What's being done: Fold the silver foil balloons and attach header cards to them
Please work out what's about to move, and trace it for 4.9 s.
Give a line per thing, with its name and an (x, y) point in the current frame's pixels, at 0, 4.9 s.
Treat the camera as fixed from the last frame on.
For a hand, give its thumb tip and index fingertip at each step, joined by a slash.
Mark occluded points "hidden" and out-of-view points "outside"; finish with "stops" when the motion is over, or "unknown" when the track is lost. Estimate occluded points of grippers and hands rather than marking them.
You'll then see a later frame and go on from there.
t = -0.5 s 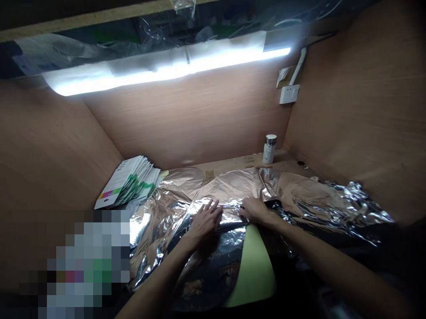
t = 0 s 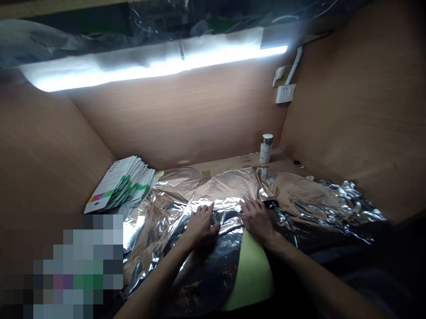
silver foil balloon: (228, 214) (221, 267)
left hand: (217, 223)/(215, 207) (199, 270)/(207, 229)

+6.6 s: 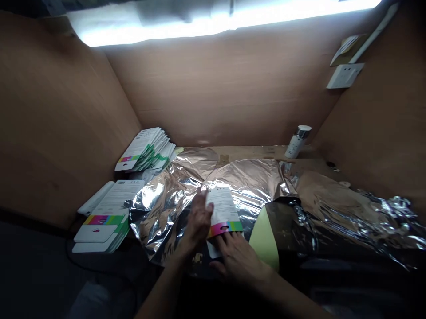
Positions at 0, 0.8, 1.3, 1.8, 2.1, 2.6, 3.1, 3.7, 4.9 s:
white header card sleeve with rainbow stripe: (222, 214) (223, 221) (224, 221) (224, 220) (224, 218) (222, 200) (222, 197) (221, 194) (218, 195)
right hand: (212, 265)/(214, 240) (233, 241)/(234, 241) (234, 242)/(232, 240) (235, 237)/(234, 236) (239, 246)/(231, 239) (269, 223)/(260, 218) (262, 219)/(261, 221) (257, 208)/(259, 213) (227, 203)/(231, 202)

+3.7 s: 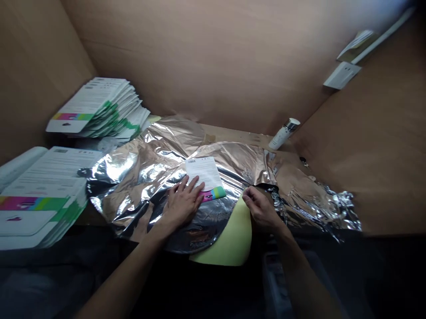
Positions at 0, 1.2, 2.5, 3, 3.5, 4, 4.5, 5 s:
white header card sleeve with rainbow stripe: (205, 179) (201, 179) (201, 180) (204, 179) (205, 182) outside (345, 312) hidden
silver foil balloon: (232, 168) (232, 168) (232, 168) (232, 168) (232, 168) (232, 168) (232, 168) (246, 177)
left hand: (202, 195)/(204, 185) (200, 195)/(204, 186) (207, 205)/(203, 186) (206, 190)/(202, 185) (197, 187)/(196, 186) (239, 247)/(248, 233) (266, 225)/(268, 224) (309, 218)/(310, 209)
right hand: (244, 196)/(244, 201) (210, 189)/(214, 187) (208, 191)/(210, 194) (217, 182)/(219, 186) (221, 174)/(218, 178) outside (350, 282)/(345, 287) (357, 235)/(352, 236)

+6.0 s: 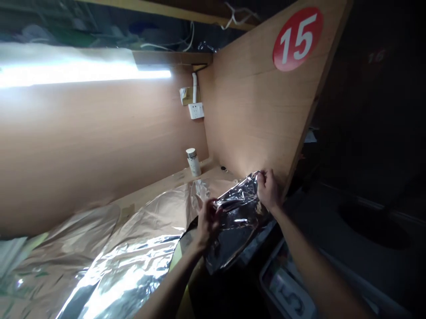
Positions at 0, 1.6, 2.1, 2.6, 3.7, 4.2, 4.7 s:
silver foil balloon: (156, 235) (146, 244) (143, 247) (134, 262) outside outside outside
left hand: (222, 210)/(219, 203) (228, 198)/(227, 195) (163, 213)/(165, 213) (175, 238)/(167, 227) outside unknown
right hand: (261, 174)/(261, 174) (241, 176)/(240, 168) (182, 228)/(176, 215) (177, 200)/(180, 201) (69, 274)/(90, 270) unknown

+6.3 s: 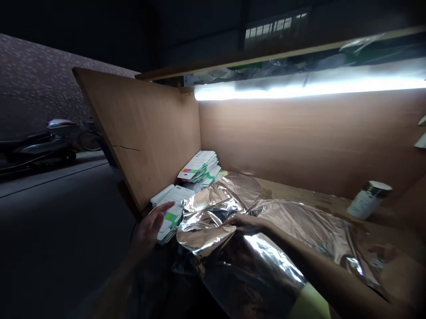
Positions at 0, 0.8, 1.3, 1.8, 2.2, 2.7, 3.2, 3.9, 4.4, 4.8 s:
silver foil balloon: (210, 222) (226, 171) (255, 240) (253, 228) (250, 226) (260, 249) (269, 249) (268, 245) (266, 243) (276, 247)
left hand: (167, 208)/(173, 204) (204, 146)/(199, 146) (247, 279)/(256, 276) (238, 240)/(231, 250) (240, 238)/(235, 238) (235, 300)/(262, 290) (282, 291)/(284, 260) (255, 253)/(259, 246) unknown

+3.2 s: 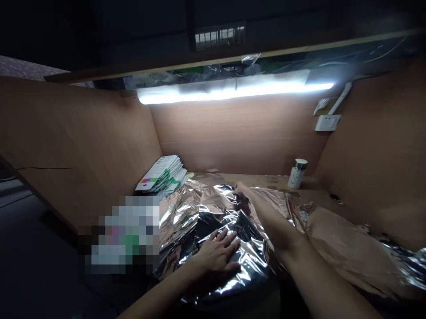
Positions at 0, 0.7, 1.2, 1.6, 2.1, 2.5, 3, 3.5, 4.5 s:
silver foil balloon: (230, 235) (229, 232) (227, 231) (235, 232) (232, 239) (235, 250) (232, 226) (241, 221) (226, 246)
left hand: (240, 268)/(242, 240) (218, 243)/(223, 235) unknown
right hand: (224, 185)/(225, 180) (250, 248)/(244, 247) (248, 246)/(241, 244) (247, 256)/(243, 250) (235, 230)/(236, 214) (264, 275)/(243, 258) (252, 223)/(255, 224) (264, 205)/(271, 199) (237, 219)/(229, 217)

